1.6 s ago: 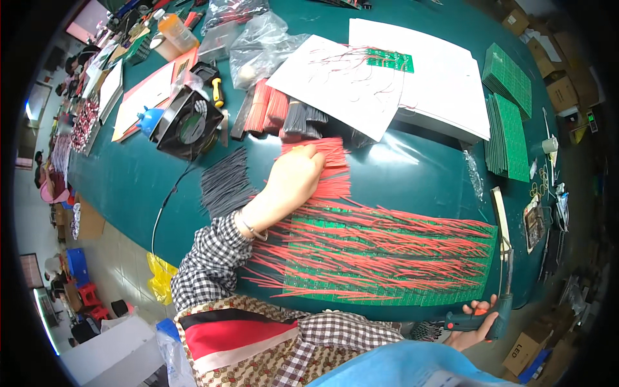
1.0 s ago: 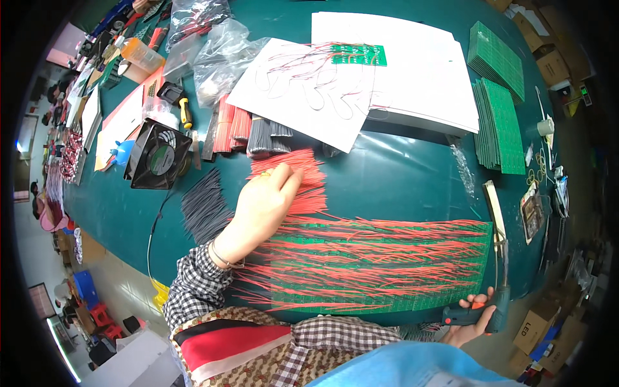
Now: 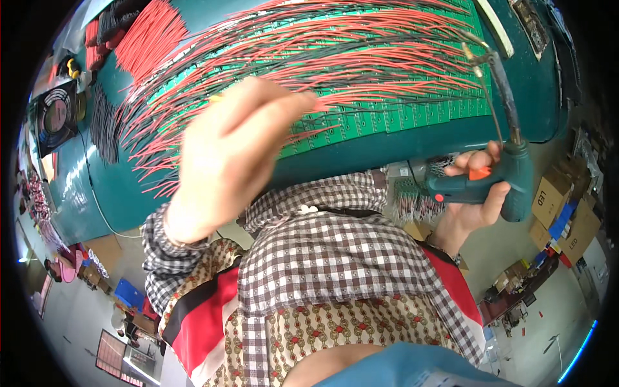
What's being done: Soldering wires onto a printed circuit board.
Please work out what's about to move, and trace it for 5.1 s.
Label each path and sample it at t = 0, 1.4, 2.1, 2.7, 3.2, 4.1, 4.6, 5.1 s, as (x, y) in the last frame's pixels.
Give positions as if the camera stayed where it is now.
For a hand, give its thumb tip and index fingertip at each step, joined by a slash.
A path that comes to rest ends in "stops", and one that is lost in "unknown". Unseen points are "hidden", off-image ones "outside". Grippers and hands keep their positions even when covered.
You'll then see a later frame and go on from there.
teal soldering gun: (515, 164) (433, 206) (431, 205) (436, 206) (449, 205) (436, 205) (435, 206) (446, 207)
left hand: (280, 119)/(307, 97) (315, 128)/(329, 105) (317, 127)/(330, 104) (307, 121)/(330, 104) (324, 122)/(349, 102) (327, 124)/(342, 103) (320, 120)/(340, 103) unknown
right hand: (509, 196)/(489, 140) (400, 235)/(402, 208) (394, 233)/(401, 211) (408, 235)/(408, 193) (420, 233)/(416, 193) (401, 232)/(405, 209) (408, 234)/(403, 205) (420, 240)/(421, 188)

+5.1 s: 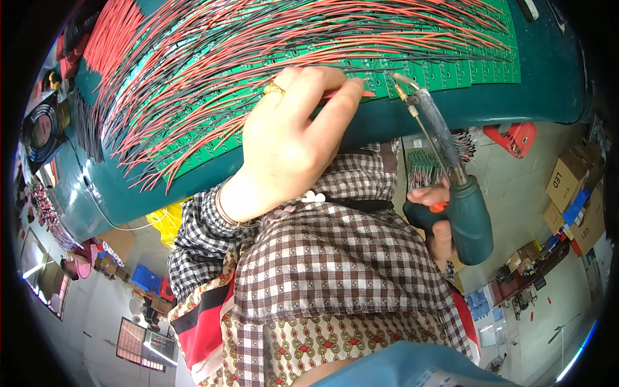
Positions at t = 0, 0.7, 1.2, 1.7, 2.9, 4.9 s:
small bunch of red wires: (335, 95) (338, 96) (341, 93) (342, 92) (333, 93) (350, 84)
right hand: (437, 231)/(440, 172) (444, 227)/(447, 170) (429, 224)/(432, 197) (424, 221)/(430, 195) (448, 228)/(447, 173) (439, 217)/(435, 187)

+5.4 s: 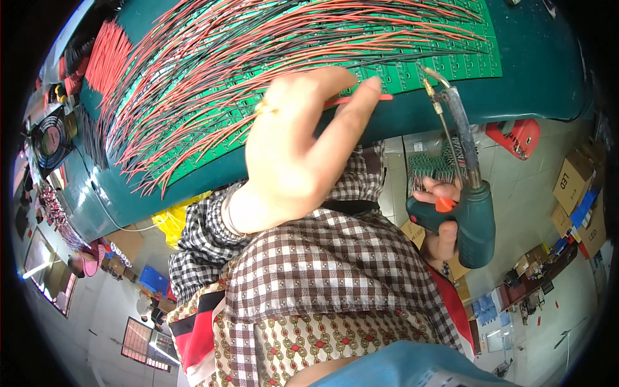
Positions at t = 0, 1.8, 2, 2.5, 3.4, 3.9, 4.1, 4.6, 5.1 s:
teal soldering gun: (476, 200) (469, 200) (470, 200) (469, 205) (464, 202) (460, 200) (462, 204) (478, 204) (480, 211)
small bunch of red wires: (340, 101) (338, 92) (337, 91) (330, 90) (336, 90) (340, 90) (337, 89) (330, 88) (374, 89)
left hand: (347, 114)/(370, 82) (342, 101)/(368, 77) (342, 100)/(366, 76) (339, 105)/(359, 71) unknown
right hand: (449, 233)/(453, 175) (440, 225)/(433, 196) (439, 231)/(441, 184) (439, 236)/(447, 177) (429, 226)/(429, 202) (427, 226)/(429, 202) (424, 225)/(424, 200) (449, 235)/(451, 176) (452, 237)/(450, 199)

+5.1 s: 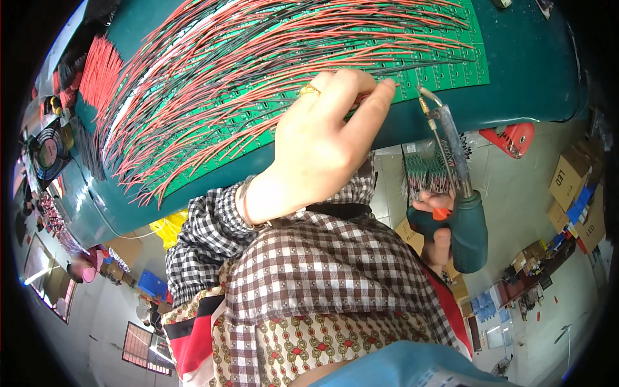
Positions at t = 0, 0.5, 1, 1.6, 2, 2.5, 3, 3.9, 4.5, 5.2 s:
teal soldering gun: (467, 209) (457, 206) (456, 203) (473, 209) (537, 188) (579, 174) (596, 175) (568, 181) (533, 169) (492, 192)
small bunch of red wires: (363, 98) (347, 97) (349, 95) (365, 92) hidden hidden hidden hidden hidden hidden
small bunch of red wires: hidden hidden hidden hidden hidden hidden hidden (160, 6) (360, 76) (360, 72)
left hand: (363, 108)/(389, 87) (345, 110)/(368, 87) (347, 110)/(372, 85) (362, 106)/(389, 83) (386, 117)/(391, 91) (89, 110)/(82, 95) (106, 36)/(101, 35) (142, 19)/(150, 6) (368, 94)/(393, 68) (362, 80)/(385, 63)
right hand: (441, 234)/(439, 198) (427, 230)/(422, 200) (423, 228)/(422, 206) (444, 234)/(449, 184) (536, 206)/(519, 148) (582, 192)/(575, 145) (591, 196)/(581, 140) (561, 209)/(550, 153) (526, 201)/(506, 140) (471, 218)/(461, 168)

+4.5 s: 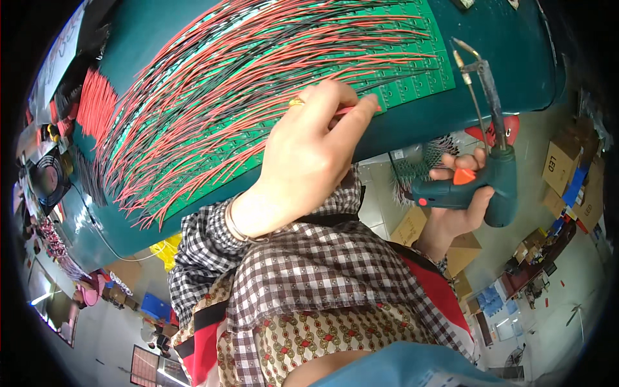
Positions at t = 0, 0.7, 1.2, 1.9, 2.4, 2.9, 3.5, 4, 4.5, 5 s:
teal soldering gun: (500, 167) (465, 192) (453, 199) (449, 199) (462, 198) (483, 191) (460, 203) (455, 200) (460, 203) (467, 201)
small bunch of red wires: (346, 110) (346, 106) (357, 104) (359, 102) (358, 103) (368, 109) (346, 104) (355, 104) stops
left hand: (353, 124)/(373, 103) (347, 111)/(366, 98) (352, 108)/(373, 96) (358, 114)/(373, 97) (359, 115)/(374, 95) (359, 118)/(383, 94) (351, 112)/(368, 97) (352, 111)/(374, 97) unknown
right hand: (495, 195)/(475, 146) (447, 216)/(436, 174) (429, 225)/(423, 196) (425, 226)/(425, 185) (439, 222)/(434, 181) (471, 219)/(457, 174) (442, 228)/(432, 190) (432, 224)/(421, 203) (437, 227)/(430, 190) (446, 224)/(440, 184)

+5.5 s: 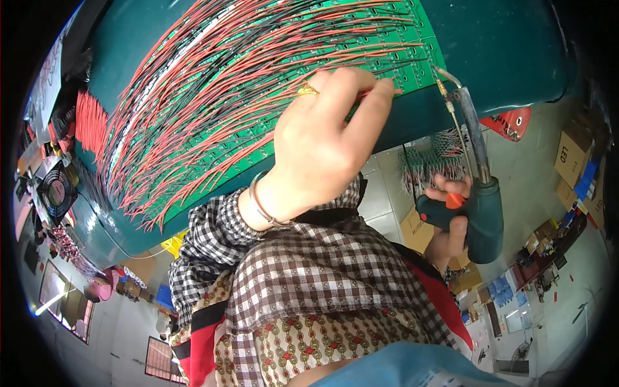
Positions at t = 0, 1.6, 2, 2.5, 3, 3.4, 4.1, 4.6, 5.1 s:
teal soldering gun: (485, 196) (475, 198) (488, 199) (473, 200) (466, 196) (466, 195) (472, 195) (483, 198) (479, 200)
small bunch of red wires: (364, 95) hidden (368, 94) (354, 90) (360, 88) (364, 87) (365, 87) (378, 82) (376, 86)
right hand: (460, 216)/(461, 172) (450, 218)/(450, 177) (461, 219)/(462, 175) (448, 218)/(449, 174) (442, 217)/(441, 175) (438, 217)/(432, 186) (448, 216)/(446, 174) (455, 216)/(460, 173) (452, 216)/(452, 176)

